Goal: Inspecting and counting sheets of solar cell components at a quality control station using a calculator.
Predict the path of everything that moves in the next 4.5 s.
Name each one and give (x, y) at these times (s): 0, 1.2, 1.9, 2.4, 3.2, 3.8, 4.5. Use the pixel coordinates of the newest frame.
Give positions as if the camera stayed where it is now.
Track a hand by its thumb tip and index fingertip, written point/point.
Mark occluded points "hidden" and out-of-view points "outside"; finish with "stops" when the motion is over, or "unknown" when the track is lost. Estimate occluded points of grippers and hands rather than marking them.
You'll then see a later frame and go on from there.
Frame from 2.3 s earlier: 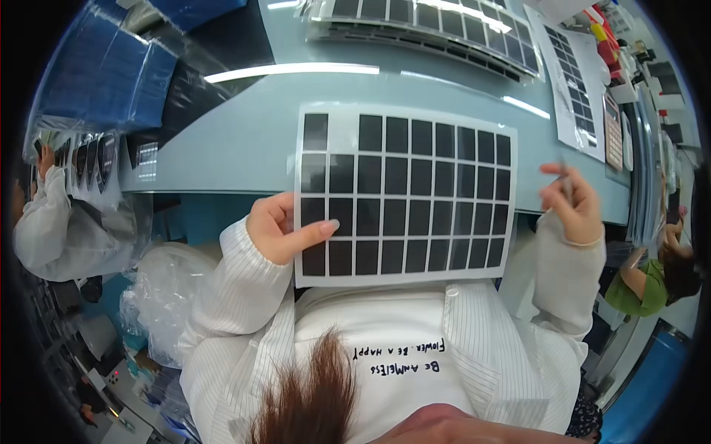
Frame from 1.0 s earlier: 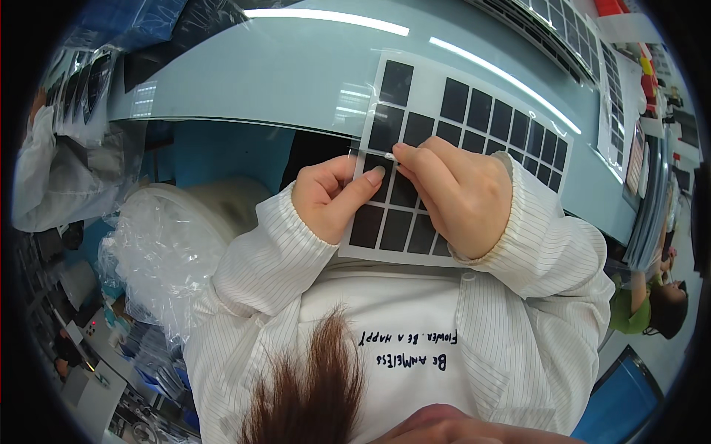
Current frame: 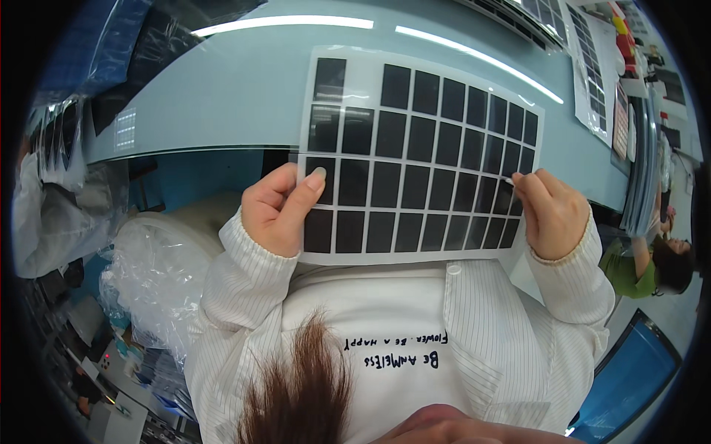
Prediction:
small metal craft knife: (508, 179) hidden (472, 195) (668, 150) (579, 12) outside outside
solar cell sheet with a gap in one row: (420, 159) (455, 124) (507, 147) (664, 119) (626, 30) stops
left hand: (318, 176)/(313, 200) (298, 58)/(306, 49) (373, 169)/(420, 117) outside outside outside unknown
right hand: (525, 189)/(528, 190) (576, 12)/(573, 32) (492, 197)/(496, 161) (659, 146)/(663, 144) (567, 14)/(558, 17) outside outside

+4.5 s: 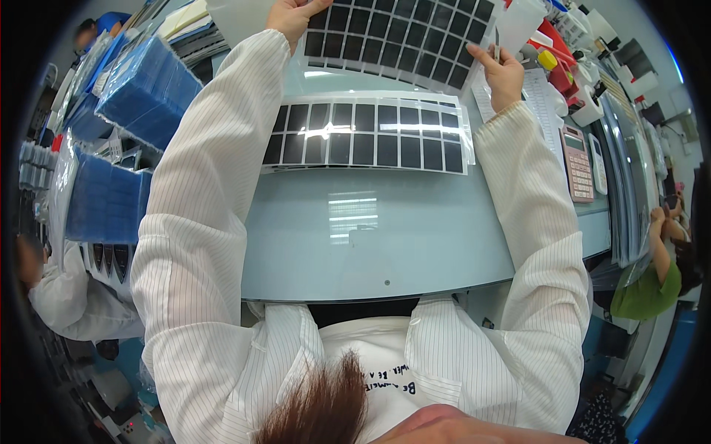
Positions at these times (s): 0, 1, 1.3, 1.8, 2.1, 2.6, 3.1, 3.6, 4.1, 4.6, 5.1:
small metal craft knife: (497, 47) (513, 208) (518, 222) (525, 259) (524, 267) (526, 270) (530, 265) (534, 254) (524, 260) (507, 273) (486, 271)
full solar cell sheet: (394, 33) (359, 182) (360, 194) (348, 243) (346, 251) (345, 253) (343, 245) (348, 241) (340, 250) (331, 263) (350, 288)
left hand: outside (260, 220)/(254, 194) (252, 230)/(246, 208) (249, 286)/(237, 252) (250, 296)/(237, 262) (244, 300)/(231, 265) (249, 301)/(236, 273) (255, 308)/(243, 279) (247, 305)/(236, 276) (227, 303)/(214, 271) (267, 318)/(267, 292)
right hand: (470, 46)/(478, 45) (477, 214)/(492, 190) (487, 225)/(493, 213) (492, 270)/(501, 255) (494, 279)/(502, 265) (495, 281)/(504, 268) (502, 276)/(509, 267) (507, 271)/(513, 256) (495, 272)/(501, 258) (471, 284)/(483, 274) (457, 287)/(460, 275)

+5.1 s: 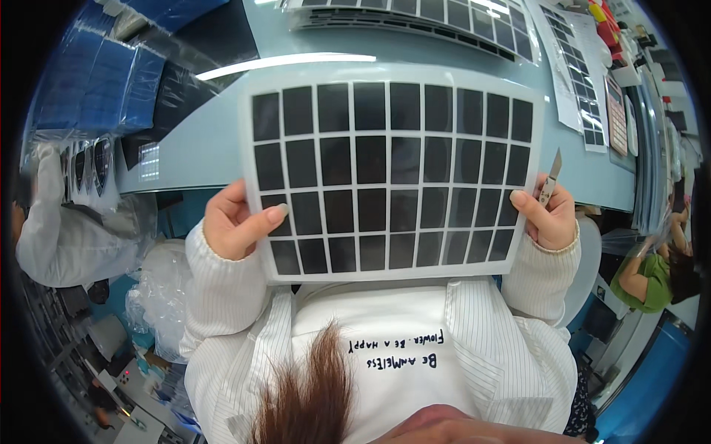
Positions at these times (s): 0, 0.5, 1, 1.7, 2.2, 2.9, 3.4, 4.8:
small metal craft knife: (550, 181) (542, 185) (572, 192) (569, 189) (553, 189) (565, 194) (561, 196) (321, 206)
full solar cell sheet: (391, 178) (390, 186) (385, 167) (386, 166) (384, 179) (389, 170) (387, 172) (379, 186)
left hand: (275, 214)/(278, 180) (291, 220)/(298, 213) (280, 218)/(282, 221) (280, 214)/(279, 219) (286, 220)/(287, 228) (283, 225)/(280, 229) (283, 223)/(279, 228) (326, 222)/(335, 220)
right hand: (518, 194)/(519, 182) (508, 200)/(508, 185) (536, 202)/(537, 188) (536, 202)/(537, 193) (521, 201)/(525, 203) (534, 208)/(537, 197) (530, 211)/(533, 203) (346, 204)/(331, 196)

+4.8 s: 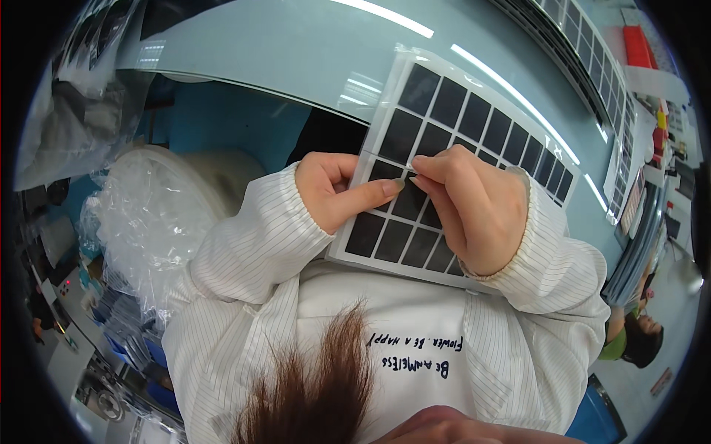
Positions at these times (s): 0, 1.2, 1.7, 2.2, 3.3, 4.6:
small metal craft knife: (407, 172) (423, 174) (500, 210) (537, 229) (602, 243) (561, 208)
full solar cell sheet: (450, 172) (451, 174) (456, 176) (458, 180) (537, 183) (517, 167)
two-row solar cell strip: hidden hidden hidden hidden (537, 193) (571, 153)
left hand: (389, 189)/(392, 188) (394, 185)/(392, 189) (392, 184)/(386, 188) (382, 186)/(380, 190) (404, 260)/(438, 113) (460, 86)/(496, 81)
right hand: (434, 181)/(430, 167) (455, 209)/(455, 191) (513, 217)/(523, 229) (547, 238)/(554, 246) (564, 237)/(566, 228) (547, 196)/(538, 210)

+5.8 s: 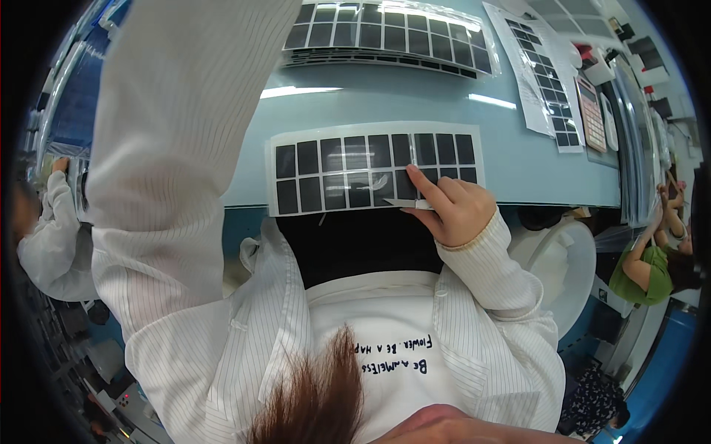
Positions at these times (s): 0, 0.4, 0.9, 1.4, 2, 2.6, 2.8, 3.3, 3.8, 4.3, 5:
small metal craft knife: (409, 203) (412, 212) (450, 163) (446, 212) (517, 103) (492, 24) (487, 13) (471, 16) stops
full solar cell sheet: (375, 170) (374, 176) (360, 165) (371, 170) (385, 16) (420, 28) (425, 36) (399, 38) (387, 35) (388, 25) (388, 25)
two-row solar cell strip: hidden (361, 28) (354, 34) (354, 34) (354, 34) (354, 34) outside hidden hidden hidden hidden
stack of solar cell strips: (383, 42) (383, 42) (383, 42) (383, 42) (383, 42) (383, 42) (421, 48) (397, 46) (385, 45) (386, 36) (386, 36)
right hand: (415, 213)/(414, 166) (421, 217)/(414, 174) (439, 171)/(447, 135) (442, 217)/(453, 175) (515, 89)/(509, 57) (498, 28)/(499, 28) (477, 17)/(478, 17) (458, 103)/(441, 3) (470, 91)/(431, 5) (510, 77)/(542, 23) (566, 109)/(576, 98)

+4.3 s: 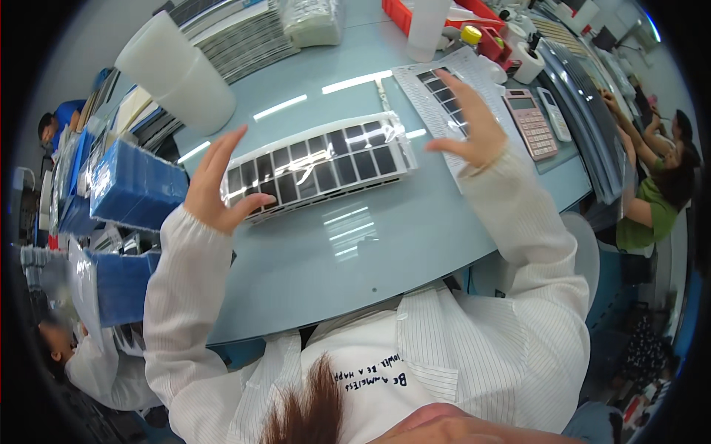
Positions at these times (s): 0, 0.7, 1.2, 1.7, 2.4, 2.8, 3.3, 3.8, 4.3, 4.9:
solar cell sheet with a gap in one row: (450, 102) (486, 121) (364, 212) (279, 270) (311, 263) (289, 282) (285, 292) stops
solar cell strip missing a corner cell: hidden (469, 116) (469, 116) (469, 116) (470, 113) (485, 170) (454, 222) (285, 292) (264, 263) (375, 272)
left hand: (267, 206)/(248, 135) (347, 229)/(353, 205) (341, 219)/(341, 183) (268, 281)/(285, 230) (330, 291)/(348, 255) (305, 309)/(317, 285) (352, 329)/(355, 297) (298, 338)/(284, 306) (285, 305)/(277, 292) (330, 251)/(331, 222)
right hand: (432, 153)/(446, 77) (504, 134)/(511, 115) (421, 254)/(421, 187) (494, 161)/(521, 135) (498, 158)/(520, 139) (530, 200)/(532, 192) (474, 255)/(471, 126) (363, 250)/(341, 219) (375, 254)/(366, 201) (472, 200)/(469, 173)

